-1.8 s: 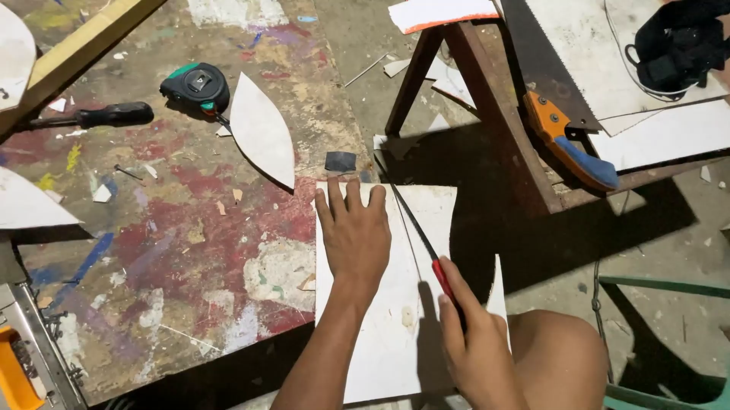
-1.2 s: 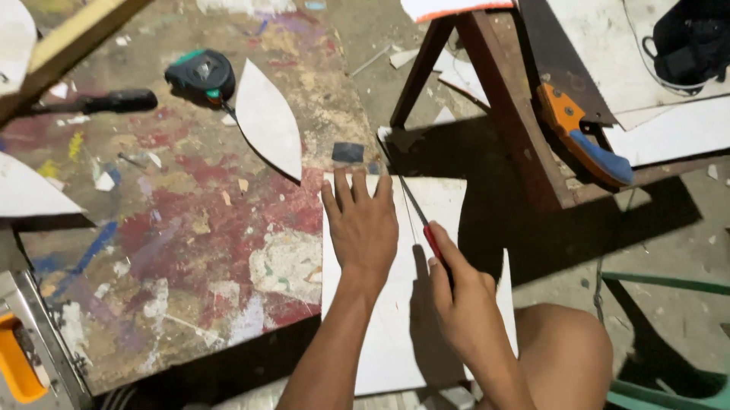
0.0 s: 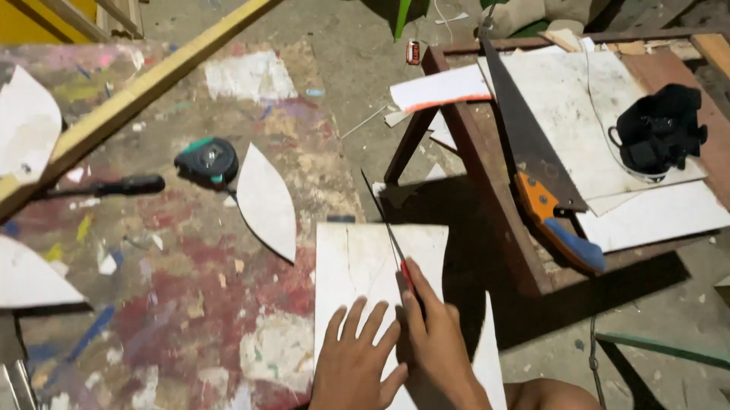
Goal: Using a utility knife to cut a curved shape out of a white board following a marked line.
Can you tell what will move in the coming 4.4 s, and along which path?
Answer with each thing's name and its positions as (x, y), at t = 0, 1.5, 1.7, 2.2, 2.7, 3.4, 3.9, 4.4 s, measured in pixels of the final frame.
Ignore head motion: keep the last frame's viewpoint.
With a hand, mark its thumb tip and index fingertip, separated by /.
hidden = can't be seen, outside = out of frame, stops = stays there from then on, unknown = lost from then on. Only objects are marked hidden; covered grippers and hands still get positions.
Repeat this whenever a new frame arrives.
red-handled narrow saw knife: (401, 259) (411, 283) (429, 307) (403, 264) (429, 297) (425, 302) (438, 323) (459, 363)
large white board with curved notch: (395, 330) (399, 330) (401, 333) (399, 333) (389, 342) (401, 345) stops
left hand: (405, 366)/(397, 325) (384, 256)/(371, 223) (387, 258)/(375, 224) (384, 256)/(365, 223) (347, 231)/(336, 223) (373, 255)/(367, 232) (363, 238)/(356, 231) (367, 237)/(361, 235)
right hand: (408, 293)/(406, 257) (420, 322)/(416, 281) (441, 354)/(438, 310) (411, 298)/(408, 263) (442, 337)/(439, 295) (434, 343)/(434, 303) (457, 367)/(448, 325) outside/(466, 367)

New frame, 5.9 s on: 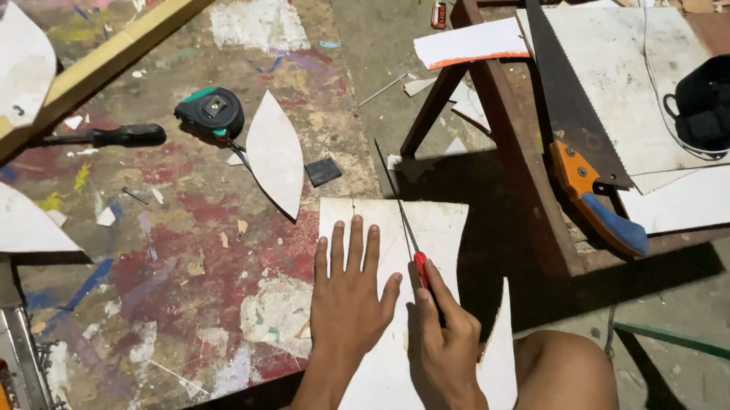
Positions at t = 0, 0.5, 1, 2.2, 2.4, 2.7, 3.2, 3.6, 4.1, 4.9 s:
red-handled narrow saw knife: (417, 252) (446, 296) (469, 332) (408, 235) (413, 236) (480, 157) (472, 321) (472, 332) (470, 322) (465, 269)
large white board with curved notch: (401, 312) (401, 312) (402, 313) (401, 310) (403, 309) (402, 311) (405, 313) (406, 314) (406, 311) (401, 264)
left hand: (399, 275)/(375, 225) (400, 274)/(375, 224) (401, 273)/(375, 223) (398, 274)/(373, 223) (400, 274)/(374, 224) (400, 274)/(373, 224) (400, 274)/(373, 225) (401, 273)/(374, 225) (431, 399)/(419, 304) (427, 377)/(426, 277)

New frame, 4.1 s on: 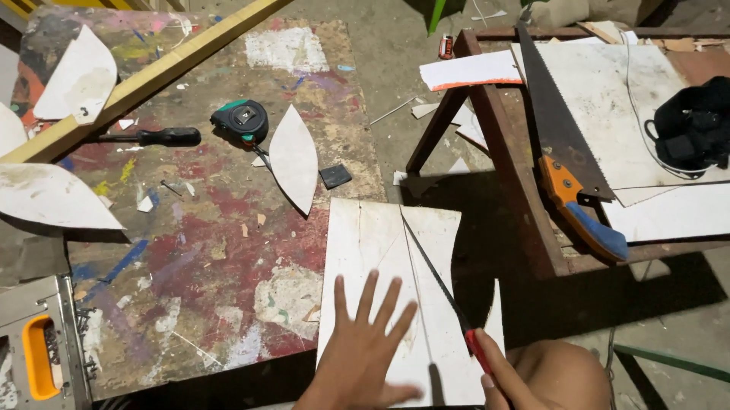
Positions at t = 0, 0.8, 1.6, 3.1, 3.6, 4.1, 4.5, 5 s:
red-handled narrow saw knife: (463, 320) (456, 263) (453, 262) (444, 253) (458, 293) (413, 214) (398, 198) (400, 199)
large white board with curved notch: (403, 303) (400, 262) (400, 263) (401, 268) (405, 265) (402, 262) stops
left hand: (423, 386)/(414, 296) (421, 368)/(422, 273) (395, 241)/(366, 199) (387, 214)/(370, 179) (388, 212)/(371, 178) (384, 211)/(369, 178) (385, 211)/(370, 184) (387, 211)/(369, 178)
right hand: (489, 373)/(495, 355) (477, 305)/(469, 264) (472, 305)/(462, 265) (466, 293)/(461, 262) (480, 347)/(474, 305) (424, 239)/(416, 213) (402, 217)/(397, 194) (406, 225)/(409, 200)

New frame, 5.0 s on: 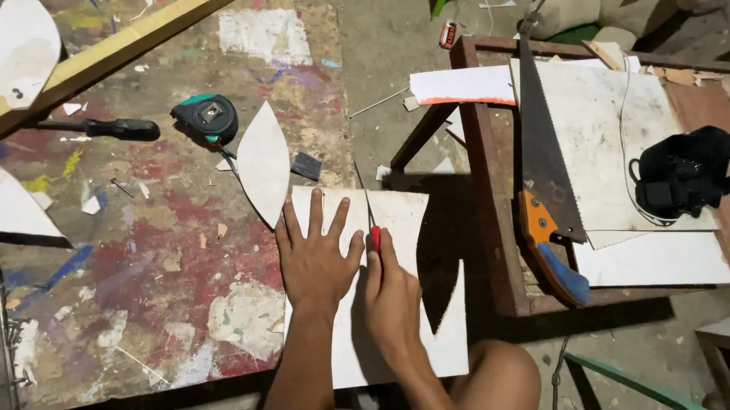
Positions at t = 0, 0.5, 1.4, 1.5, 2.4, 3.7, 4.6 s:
red-handled narrow saw knife: (374, 227) (373, 231) (416, 235) (419, 287) (426, 316) (385, 248) (402, 293)
right hand: (376, 257)/(384, 227) (373, 267)/(382, 237) (416, 280)/(431, 237) (427, 353)/(427, 321) (450, 373)/(445, 326) (393, 293)/(388, 249) (408, 348)/(412, 291)

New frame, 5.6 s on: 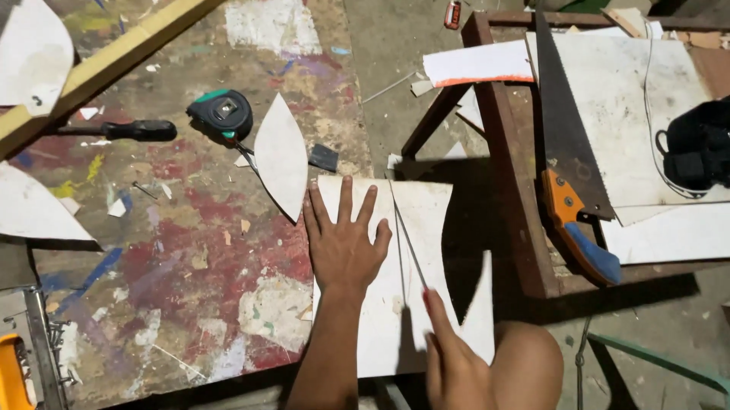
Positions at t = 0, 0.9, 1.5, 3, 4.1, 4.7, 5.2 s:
red-handled narrow saw knife: (424, 287) (407, 236) (423, 256) (420, 258) (423, 261) (410, 245) (416, 246)
right hand: (432, 340)/(435, 291) (414, 281)/(413, 237) (434, 298)/(429, 257) (433, 313)/(428, 259) (436, 305)/(428, 261) (419, 292)/(413, 245) (427, 292)/(423, 246)

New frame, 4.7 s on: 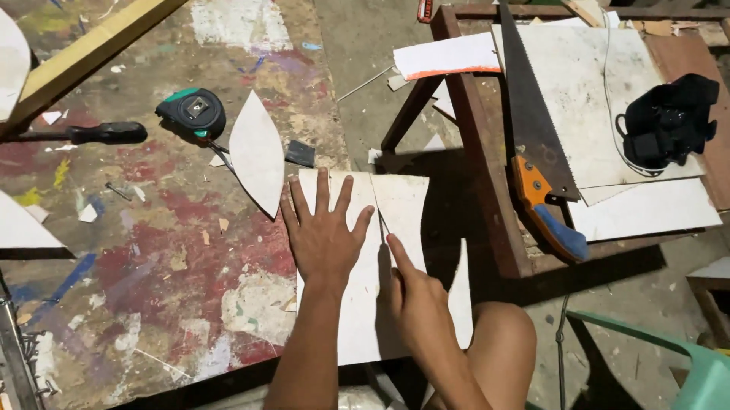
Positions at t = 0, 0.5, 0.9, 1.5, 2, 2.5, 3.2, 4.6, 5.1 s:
red-handled narrow saw knife: (388, 235) (394, 235) (451, 336) (385, 229) (377, 216) (407, 264) (381, 215) (389, 232) hidden
large white board with curved notch: (376, 268) (377, 267) (379, 267) (378, 266) (371, 258) (376, 253) stops
left hand: (372, 209)/(349, 174) (372, 208)/(350, 174) (372, 209)/(348, 174) (370, 207)/(347, 172) (363, 214)/(342, 178) (374, 228)/(368, 192) (376, 229)/(367, 193) (377, 227)/(362, 191) (376, 223)/(357, 188)
right hand: (399, 280)/(392, 234) (405, 278)/(400, 235) (461, 399)/(458, 340) (392, 274)/(388, 230) (385, 257)/(380, 215) (420, 316)/(411, 264) (392, 241)/(388, 212) (397, 272)/(393, 231) unknown

